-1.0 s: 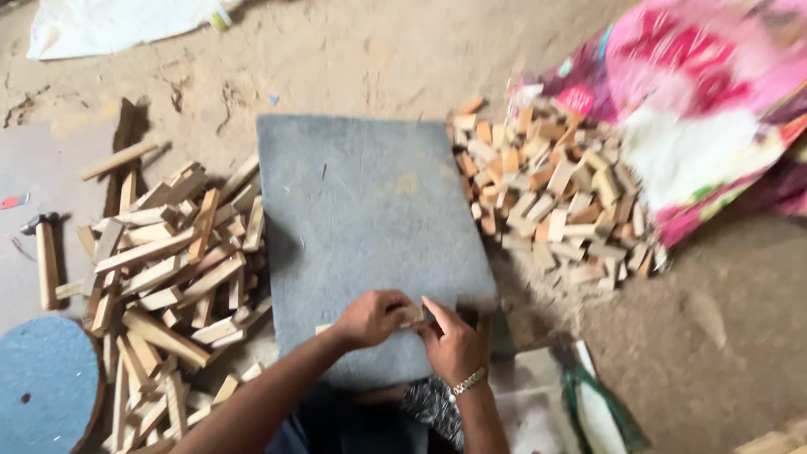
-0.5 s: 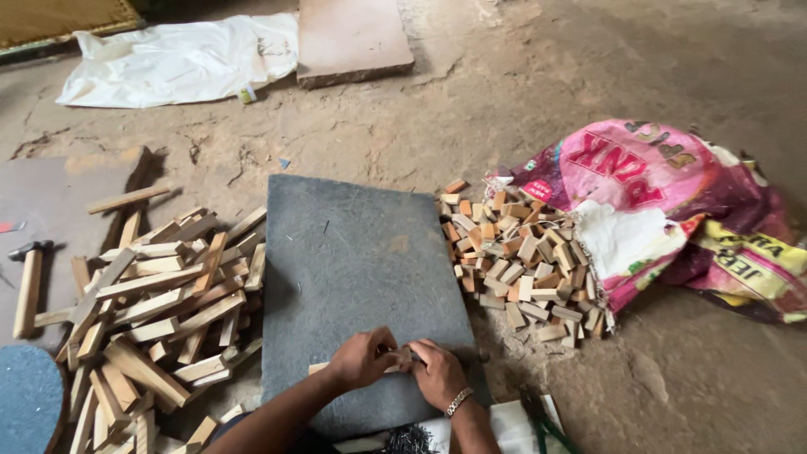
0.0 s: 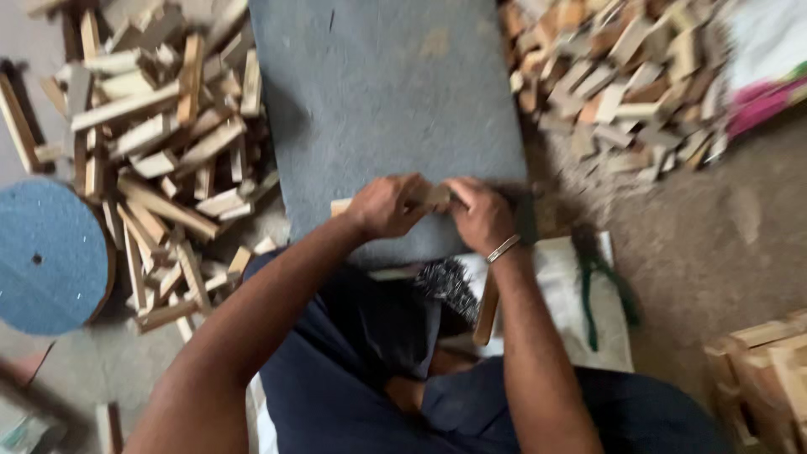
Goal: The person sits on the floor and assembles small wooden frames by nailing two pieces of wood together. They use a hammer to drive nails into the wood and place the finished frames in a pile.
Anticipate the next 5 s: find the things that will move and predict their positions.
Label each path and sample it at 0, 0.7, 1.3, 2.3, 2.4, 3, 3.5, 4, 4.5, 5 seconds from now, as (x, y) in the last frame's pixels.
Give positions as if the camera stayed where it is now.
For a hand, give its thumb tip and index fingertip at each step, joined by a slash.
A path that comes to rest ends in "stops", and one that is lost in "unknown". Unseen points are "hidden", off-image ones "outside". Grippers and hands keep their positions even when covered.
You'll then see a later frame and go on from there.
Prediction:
wooden-handled hammer: (492, 280) (494, 272) (491, 275) (513, 280) stops
pale wooden strip with small block: (391, 202) (393, 216) (395, 215) (403, 192) (404, 190) (393, 199) (398, 198) (396, 183) (400, 187) (401, 196)
left hand: (423, 212)/(421, 197) (431, 225)/(423, 208) (438, 221)/(428, 208) (451, 198)/(448, 173) (448, 200)/(446, 175) (451, 196)/(455, 175) (454, 196)/(461, 172) (456, 190)/(459, 165) (456, 191)/(452, 168) (455, 194)/(444, 179)
right hand: (448, 203)/(447, 182) (483, 287)/(481, 276) (483, 304)/(490, 304) (466, 190)/(475, 171) (462, 190)/(473, 170) (453, 190)/(462, 178) (460, 187)/(468, 170) (465, 190)/(465, 172) (468, 189)/(470, 158) (464, 188)/(471, 166)

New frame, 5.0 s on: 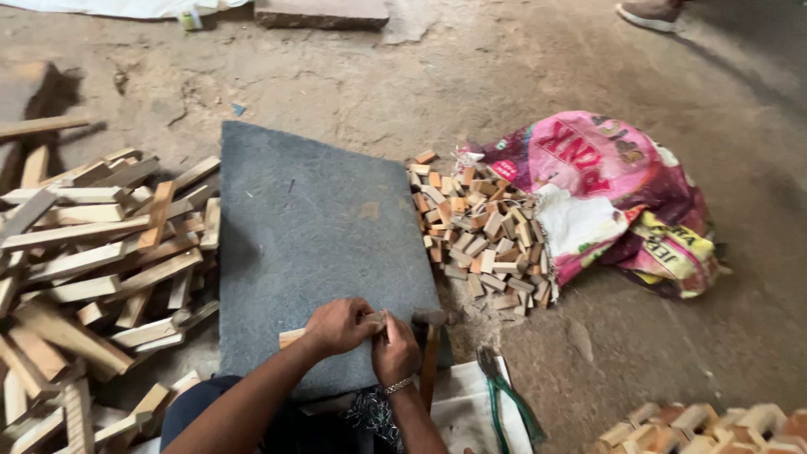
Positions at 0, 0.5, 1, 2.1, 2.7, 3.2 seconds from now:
wooden-handled hammer: (430, 363) (430, 363) (430, 363) (402, 400) (395, 376) (392, 394)
pale wooden strip with small block: (333, 330) (321, 337) (311, 366) (319, 363) (318, 366) (328, 363)
left hand: (379, 324)/(368, 316) (367, 328)/(360, 321) (353, 357)/(350, 351) (357, 360)/(351, 347) (359, 361)/(351, 350) (355, 356)/(356, 349)
right hand: (380, 324)/(385, 308) (372, 336)/(375, 316) (368, 360)/(360, 341) (403, 429)/(407, 431) (413, 421)/(425, 400) (411, 434)/(426, 415)

